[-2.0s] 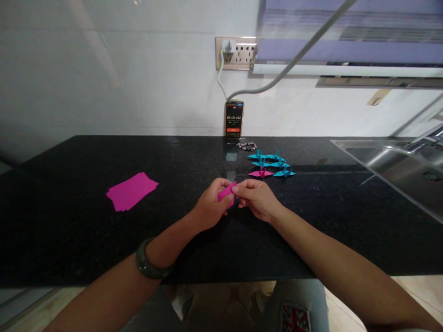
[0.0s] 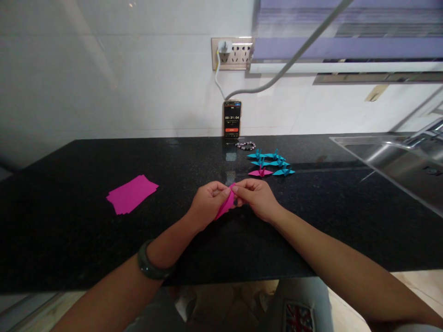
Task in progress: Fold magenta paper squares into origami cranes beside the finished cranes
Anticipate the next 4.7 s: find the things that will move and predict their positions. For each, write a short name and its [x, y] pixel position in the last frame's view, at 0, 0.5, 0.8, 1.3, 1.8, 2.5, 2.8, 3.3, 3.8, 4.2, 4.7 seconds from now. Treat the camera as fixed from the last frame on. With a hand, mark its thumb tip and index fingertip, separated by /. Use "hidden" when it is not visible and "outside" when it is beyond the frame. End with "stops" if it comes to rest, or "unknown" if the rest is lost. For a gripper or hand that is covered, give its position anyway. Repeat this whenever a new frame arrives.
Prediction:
partly folded magenta origami paper: [228, 200] [231, 200] [234, 197] [233, 193] [234, 195] [239, 188] [239, 190] [234, 198] [235, 194] [235, 194] [231, 186]
left hand: [232, 190]/[230, 193] [235, 194]/[230, 185] [237, 194]/[240, 196] [239, 198]/[240, 200] [240, 199]/[239, 203] [237, 196]/[233, 208] [239, 197]/[237, 195] [240, 199]/[240, 206] [239, 198]/[239, 204] [242, 201]/[241, 202] [236, 194]/[235, 196]
right hand: [233, 188]/[233, 192] [233, 188]/[232, 188] [235, 185]/[239, 189] [232, 190]/[232, 189] [231, 191]/[234, 196] [244, 174]/[253, 188] [240, 181]/[247, 194] [235, 186]/[237, 196] [253, 168]/[234, 180] [240, 180]/[238, 197] [233, 186]/[236, 194]

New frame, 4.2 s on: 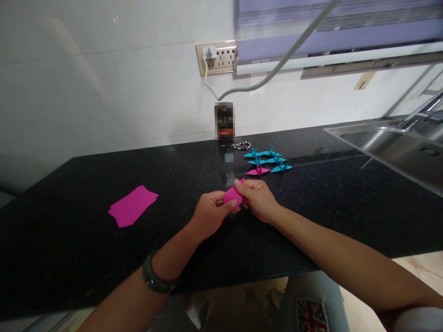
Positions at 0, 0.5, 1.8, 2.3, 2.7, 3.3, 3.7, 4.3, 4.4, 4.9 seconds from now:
partly folded magenta origami paper: [233, 196] [229, 188] [235, 198] [234, 196] [230, 189] [227, 193] [228, 193] [231, 199] stops
left hand: [241, 202]/[241, 203] [235, 196]/[234, 197] [238, 204]/[237, 206] [236, 200]/[236, 202] [228, 191]/[231, 189] [230, 193]/[223, 189] [230, 193]/[223, 187] [234, 200]/[228, 197] stops
right hand: [237, 181]/[237, 199] [231, 189]/[235, 196] [229, 199]/[231, 201] [240, 177]/[241, 190] [235, 192]/[237, 194] [234, 191]/[234, 186] [235, 192]/[232, 188] [235, 197]/[235, 194] [234, 197]/[233, 194] [237, 196]/[230, 197]

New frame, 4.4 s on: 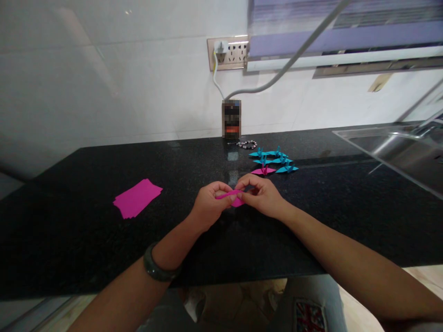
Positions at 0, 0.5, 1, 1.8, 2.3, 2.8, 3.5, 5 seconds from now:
right hand: [238, 194]/[237, 191] [242, 194]/[234, 194] [240, 196]/[238, 195] [240, 201]/[240, 201] [239, 197]/[237, 198] [242, 199]/[231, 195] [236, 192]/[238, 194] [237, 194]/[239, 199]

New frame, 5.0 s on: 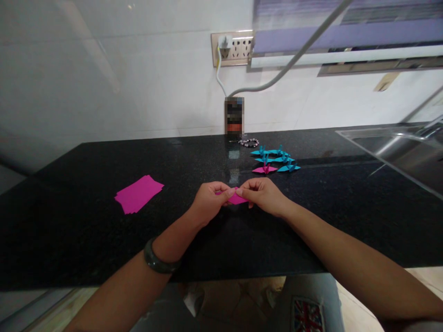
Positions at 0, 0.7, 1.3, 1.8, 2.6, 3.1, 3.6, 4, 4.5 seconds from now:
left hand: [237, 191]/[234, 196] [237, 191]/[234, 189] [237, 192]/[235, 191] [236, 193]/[233, 192] [237, 192]/[235, 191] [238, 193]/[235, 192] [233, 188]/[234, 192] [233, 188]/[233, 191] [230, 184]/[229, 187]
right hand: [238, 192]/[241, 197] [239, 189]/[239, 193] [241, 190]/[234, 185] [240, 191]/[236, 193] stops

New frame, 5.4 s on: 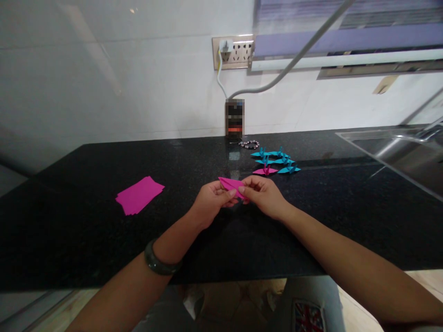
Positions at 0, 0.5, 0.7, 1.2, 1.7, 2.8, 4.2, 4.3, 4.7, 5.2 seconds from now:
partly folded magenta origami paper: [234, 187] [236, 191] [237, 191] [237, 195] stops

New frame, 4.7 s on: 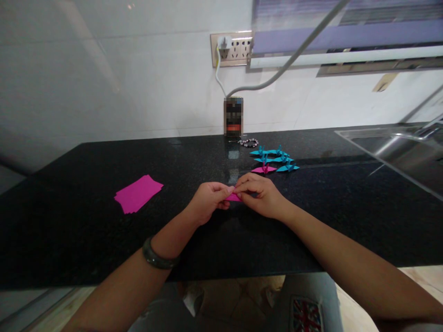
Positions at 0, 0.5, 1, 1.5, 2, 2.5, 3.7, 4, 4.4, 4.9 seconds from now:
right hand: [240, 194]/[233, 195] [236, 191]/[238, 196] [236, 194]/[237, 196] [239, 190]/[239, 193] [237, 191]/[239, 196] [240, 189]/[235, 186] [237, 193]/[235, 191] stops

